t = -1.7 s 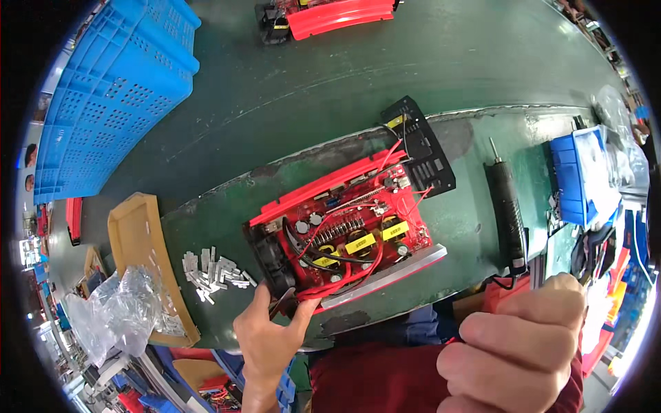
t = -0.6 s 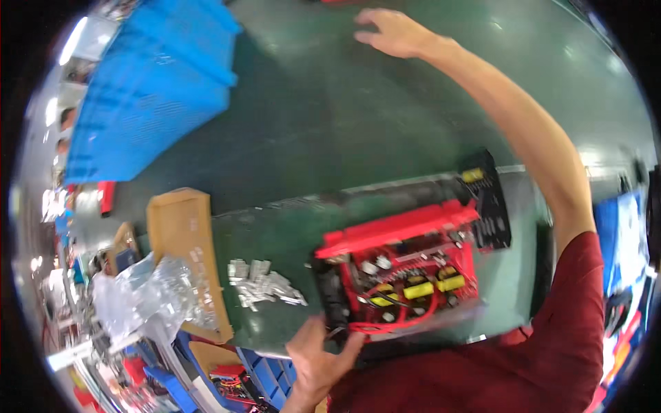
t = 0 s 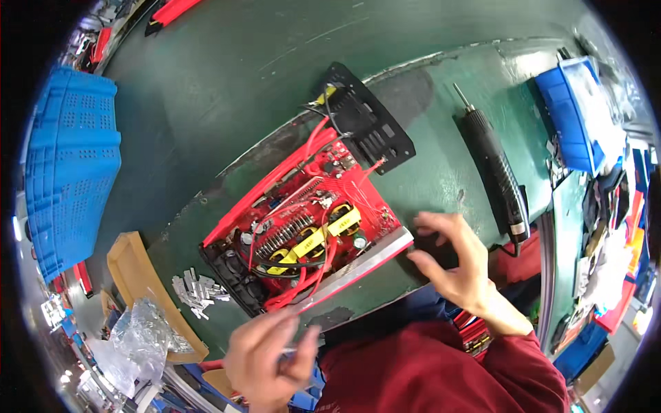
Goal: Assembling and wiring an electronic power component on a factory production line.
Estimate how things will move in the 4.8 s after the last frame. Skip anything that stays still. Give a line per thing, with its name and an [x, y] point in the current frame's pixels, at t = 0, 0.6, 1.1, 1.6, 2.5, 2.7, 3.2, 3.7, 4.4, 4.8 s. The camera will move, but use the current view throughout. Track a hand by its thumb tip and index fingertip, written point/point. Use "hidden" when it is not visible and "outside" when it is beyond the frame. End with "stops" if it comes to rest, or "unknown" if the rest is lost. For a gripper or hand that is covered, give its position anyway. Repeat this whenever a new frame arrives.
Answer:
open red inverter chassis with circuit board: [305, 227] [299, 226] [306, 220] [304, 218] [300, 214] [302, 230] [303, 235] [301, 240] [302, 238] [297, 242]
long aluminium heat sink bar: [356, 268] [367, 267] [369, 265] [363, 263] [363, 257] [355, 267] [325, 295] [326, 306] [326, 300] [324, 291]
metal tweezers: [289, 353] [356, 316] [356, 303] [353, 312] [344, 308] [258, 349] [276, 323] [286, 332] [281, 342] [278, 344]
left hand: [304, 330]/[278, 319] [355, 294]/[336, 274] [351, 281]/[340, 262] [343, 288]/[338, 264] [341, 283]/[335, 256] [278, 310]/[228, 290] [290, 315]/[236, 283] [291, 313]/[235, 284] [290, 327]/[236, 295] [284, 327]/[238, 298]
right hand: [413, 252]/[420, 217] [407, 247]/[405, 233] [398, 252]/[400, 234] [393, 251]/[396, 230] [406, 245]/[398, 228] [419, 252]/[422, 228] [368, 287]/[345, 274] [370, 294]/[353, 279] [377, 299]/[353, 292] [384, 289]/[374, 278]

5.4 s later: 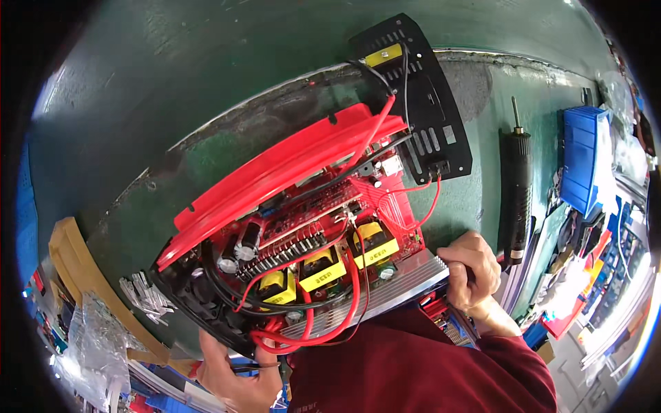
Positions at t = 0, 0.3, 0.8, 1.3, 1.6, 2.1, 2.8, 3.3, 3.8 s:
open red inverter chassis with circuit board: [299, 237] [304, 232] [304, 235] [266, 234] [242, 221] [287, 224] [297, 227] stops
metal tweezers: [251, 367] [245, 370] [240, 374] [256, 366] [267, 360] [287, 349] [305, 343] [307, 355] [293, 375]
left hand: [256, 341]/[196, 314] [250, 344]/[188, 321] [241, 347]/[184, 323] [220, 337]/[178, 313] [218, 322]/[180, 302] [295, 315]/[295, 311] [323, 305]/[295, 319] [317, 316]/[300, 319] [291, 334]/[274, 336]
right hand: [440, 258]/[441, 249] [429, 269]/[431, 259] [428, 295]/[436, 253] [444, 269]/[433, 239] [440, 246]/[449, 236] [441, 246]/[454, 237] [447, 242]/[452, 234] [452, 236]/[454, 228] [452, 234]/[454, 225]

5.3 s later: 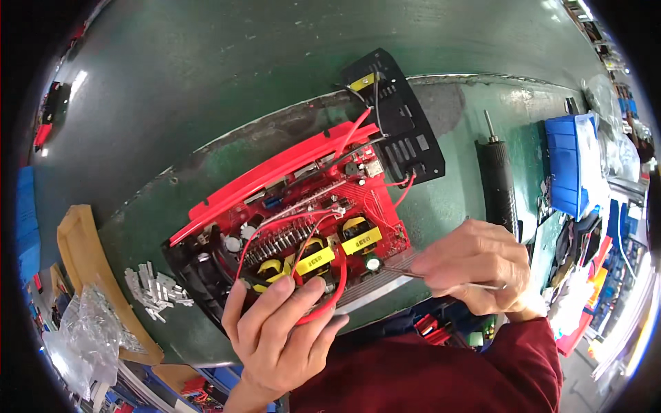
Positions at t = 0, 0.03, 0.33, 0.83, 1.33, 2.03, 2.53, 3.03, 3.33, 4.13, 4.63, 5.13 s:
open red inverter chassis with circuit board: [294, 227] [296, 226] [299, 223] [301, 228] [308, 215] [299, 220] [301, 222] [300, 223] [301, 210] [300, 219] [296, 230] [294, 234]
long aluminium heat sink bar: [356, 292] [357, 292] [360, 297] [361, 282] [348, 264] [334, 268] [340, 265] [336, 264] [332, 260] [355, 273] [355, 282] [355, 282]
metal tweezers: [439, 280] [437, 278] [435, 270] [476, 177] stops
black electric screwdriver: [499, 186] [499, 186] [499, 186] [497, 189] [480, 259] [369, 331] [370, 328] [381, 332] [383, 330] [519, 220] [510, 167] [513, 172]
left hand: [333, 315]/[322, 307] [334, 317]/[322, 308] [327, 324]/[317, 315] [335, 310]/[323, 294] [341, 286]/[336, 264] [335, 281]/[334, 255] [339, 279]/[338, 256] [339, 281]/[340, 252] [339, 284]/[332, 264] [335, 292]/[326, 280] [285, 321]/[297, 312] [272, 328]/[274, 323]
right hand: [429, 286]/[434, 272] [424, 287]/[429, 273] [423, 284]/[428, 272] [492, 228]/[501, 206] [464, 296]/[486, 271] [367, 364]/[370, 326] [368, 361]/[370, 324] [403, 323]/[361, 345] [404, 319]/[366, 344] [497, 258]/[512, 235] [510, 203]/[527, 177] [510, 202]/[521, 179]

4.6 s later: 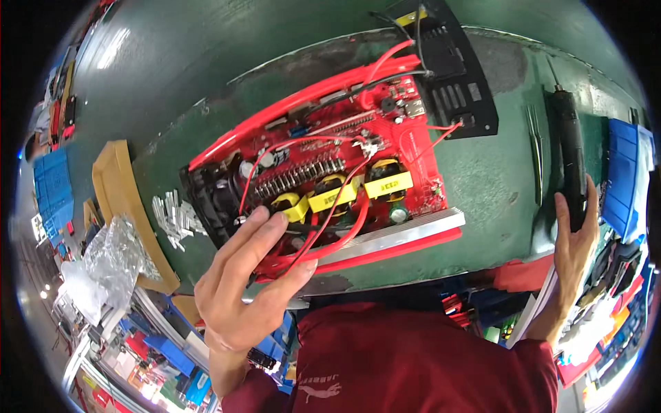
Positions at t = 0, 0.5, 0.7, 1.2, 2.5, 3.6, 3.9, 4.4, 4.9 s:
long aluminium heat sink bar: [384, 239] [384, 239] [384, 239] [384, 239] [388, 267] stops
metal tweezers: [537, 155] [537, 155] [534, 146] [557, 195] [467, 227] [463, 220] [468, 217] [467, 216] [464, 223]
left hand: [295, 265]/[306, 257] [281, 270]/[281, 265] [281, 270]/[276, 263] [290, 277]/[280, 265] [322, 295]/[304, 272] stops
right hand: [561, 196]/[583, 173] [562, 194]/[578, 172] [532, 180]/[543, 159] [552, 196]/[557, 189] [453, 241]/[449, 245] [441, 246]/[440, 239] [450, 227]/[447, 236] [445, 233]/[443, 238] [443, 244]/[440, 241]

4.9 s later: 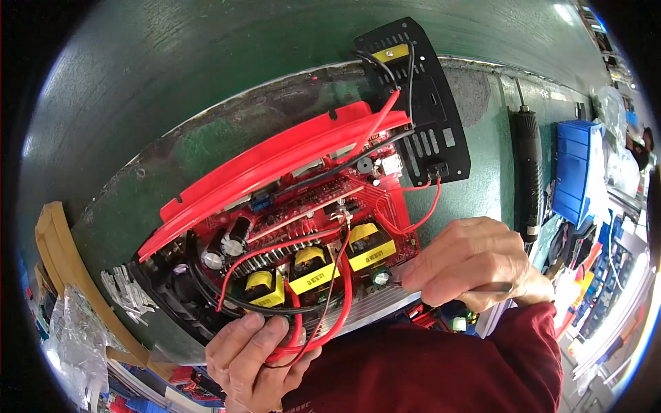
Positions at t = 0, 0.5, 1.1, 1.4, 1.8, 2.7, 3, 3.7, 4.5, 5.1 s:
open red inverter chassis with circuit board: [287, 227] [287, 229] [278, 239] [278, 239] [278, 240] [273, 240] [271, 243] [269, 255] [267, 251] [285, 275]
long aluminium heat sink bar: [362, 310] [336, 318] [332, 318] [331, 317] [331, 317] [334, 318] [346, 308] [319, 327] [315, 329] [350, 293]
metal tweezers: [456, 286] [430, 339] [419, 336] [418, 336] [408, 318] [399, 311] [375, 378] [369, 356] [363, 348] [435, 326]
left hand: [306, 348]/[283, 333] [293, 354]/[275, 343] [289, 357]/[265, 348] [291, 353]/[266, 347] [292, 350]/[271, 350] [292, 349]/[275, 354] [294, 346]/[277, 352] [290, 341]/[280, 350] [289, 341]/[280, 348] [274, 330]/[256, 330]
right hand: [428, 295]/[426, 294] [404, 343]/[384, 329] [388, 327]/[368, 321] [386, 318]/[371, 320] [384, 316]/[367, 319] [386, 332]/[368, 323] [356, 379]/[330, 361] [360, 340]/[323, 350] [349, 340]/[316, 346] [419, 336]/[417, 315]

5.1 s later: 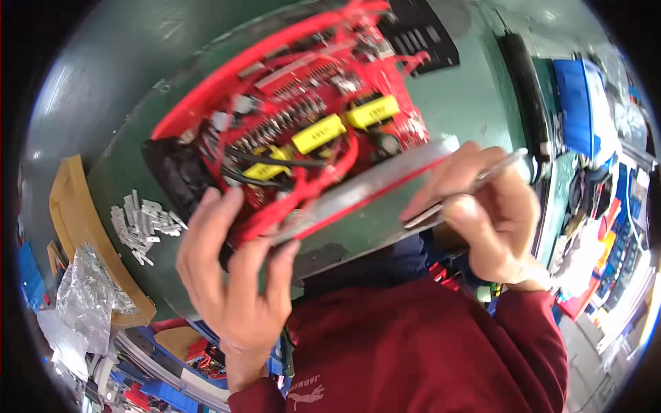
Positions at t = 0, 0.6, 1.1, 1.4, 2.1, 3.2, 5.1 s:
open red inverter chassis with circuit board: [294, 129] [284, 121] [291, 117] [287, 116] [285, 110] [298, 112] [298, 112]
long aluminium heat sink bar: [367, 186] [352, 164] [353, 164] [347, 159] [346, 153] [369, 158] hidden
metal tweezers: [465, 191] [377, 200] [455, 196] [495, 181] [449, 165] [496, 141] [500, 111]
left hand: [284, 239]/[262, 231] [267, 230]/[252, 216] [270, 228]/[255, 212] [264, 229]/[248, 212] [263, 226]/[248, 211] [227, 248]/[212, 228] [323, 292]/[324, 290]
right hand: [449, 202]/[443, 185] [364, 202]/[359, 181] [450, 181]/[445, 171] [491, 172]/[486, 156] [452, 147]/[434, 147] [507, 138]/[504, 121] [582, 201]/[578, 179]

